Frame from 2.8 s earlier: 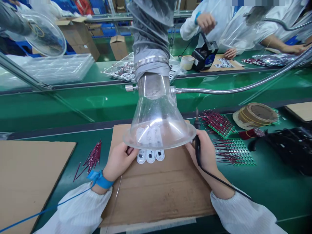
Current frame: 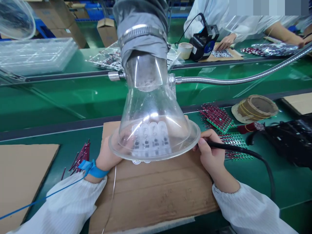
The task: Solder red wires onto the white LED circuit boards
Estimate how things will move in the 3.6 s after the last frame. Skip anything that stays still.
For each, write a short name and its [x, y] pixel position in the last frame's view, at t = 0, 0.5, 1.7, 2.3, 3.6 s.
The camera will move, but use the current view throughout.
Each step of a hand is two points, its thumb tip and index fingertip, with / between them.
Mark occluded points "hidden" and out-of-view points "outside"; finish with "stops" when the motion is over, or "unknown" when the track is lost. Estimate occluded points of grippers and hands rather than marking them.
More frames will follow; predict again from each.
black soldering iron: [210, 144] [206, 145] [210, 147] [204, 148] [199, 150]
left hand: [133, 137]/[133, 133] [135, 136]/[138, 125] unknown
right hand: [198, 136]/[196, 141] [194, 139]/[193, 142] [197, 139]/[195, 141] [189, 141]/[188, 142] [182, 142]/[182, 145]

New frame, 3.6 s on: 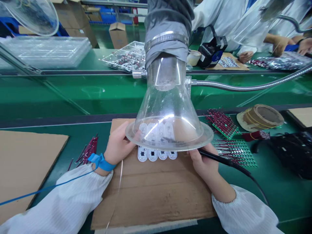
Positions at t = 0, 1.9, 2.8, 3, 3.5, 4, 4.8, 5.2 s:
black soldering iron: [206, 153] [199, 150] [196, 150] [193, 151] [188, 153] [186, 153] [179, 151] [175, 151]
thin silver solder wire: [121, 174] [116, 172] [116, 173] [117, 173] [115, 172] stops
left hand: [139, 131]/[140, 133] [133, 129]/[131, 130] [133, 129]/[130, 130] [134, 129]/[132, 131] [129, 129]/[127, 130] stops
right hand: [189, 145]/[188, 147] [180, 143]/[180, 142] [178, 145]/[176, 142] [175, 146]/[175, 144] [172, 147]/[169, 141] [174, 148]/[172, 146] [167, 147]/[164, 144] [162, 148]/[161, 147]

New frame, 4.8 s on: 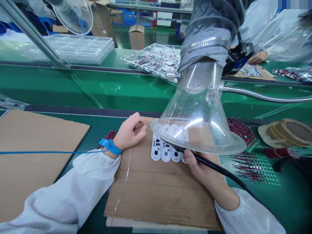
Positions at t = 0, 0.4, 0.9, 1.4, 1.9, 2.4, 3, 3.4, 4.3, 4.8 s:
black soldering iron: [196, 157] [191, 156] [190, 155] [216, 161] [203, 164] [190, 153] [192, 156] [239, 185] [235, 201] [235, 201]
thin silver solder wire: [130, 164] [129, 165] [129, 165] [131, 163] [131, 166] [131, 165] [132, 165] [132, 172] [154, 191] [154, 192]
left hand: [144, 126]/[144, 129] [145, 127]/[143, 128] [145, 127]/[145, 129] [145, 125]/[146, 126] [145, 124]/[144, 123] [144, 122]/[144, 123] [145, 122]/[145, 122] [154, 138]/[152, 138] [173, 153]/[175, 157] [174, 153]/[175, 156]
right hand: [183, 150]/[179, 148] [179, 151]/[175, 150] [176, 151]/[174, 149] [205, 156]/[199, 150] [188, 158]/[185, 154] [179, 146]/[177, 149] [181, 149]/[178, 148] [224, 174]/[221, 165] [216, 188]/[219, 186] [216, 188]/[218, 185]

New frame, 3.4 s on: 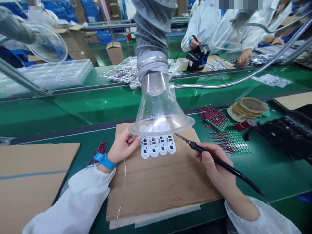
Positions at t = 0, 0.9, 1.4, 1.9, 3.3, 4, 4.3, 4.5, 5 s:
black soldering iron: [211, 157] [214, 171] [214, 171] [211, 171] [214, 170] [211, 168] [205, 168] [201, 169] [201, 168]
thin silver solder wire: [125, 172] [145, 182] [146, 183] [145, 184] [134, 181] [136, 184] stops
left hand: [140, 138]/[139, 139] [159, 146]/[160, 149] [159, 146]/[160, 149] [159, 147]/[160, 149] [146, 144]/[147, 144] [150, 148]/[150, 149] [152, 149]/[152, 151] [153, 149]/[154, 151] [155, 149]/[154, 152]
right hand: [199, 151]/[197, 146] [199, 166]/[201, 164] [199, 166]/[200, 163] [197, 166]/[198, 164] [202, 163]/[203, 162] [200, 161]/[201, 162] [194, 161]/[195, 160] [190, 162]/[191, 163] [189, 162]/[190, 162]

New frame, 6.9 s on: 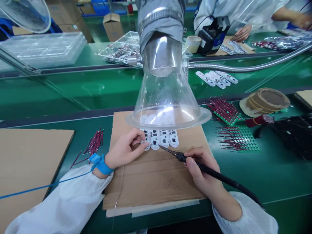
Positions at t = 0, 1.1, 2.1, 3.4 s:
black soldering iron: [197, 165] [194, 163] [188, 165] [182, 164]
thin silver solder wire: [123, 177] [122, 177] [120, 176] [112, 176]
left hand: [145, 142]/[143, 142] [144, 144]/[143, 145] [143, 145]/[141, 146] [135, 142]/[132, 144]
right hand: [186, 159]/[186, 157] [182, 156]/[182, 157] [176, 159]/[177, 157] [171, 156]/[172, 157]

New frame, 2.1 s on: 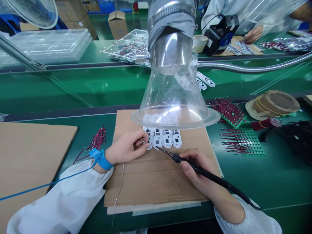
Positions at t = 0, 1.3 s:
black soldering iron: [192, 166] [186, 165]
thin silver solder wire: [123, 174] [115, 174]
left hand: [146, 144]/[144, 145] [138, 141]/[135, 143]

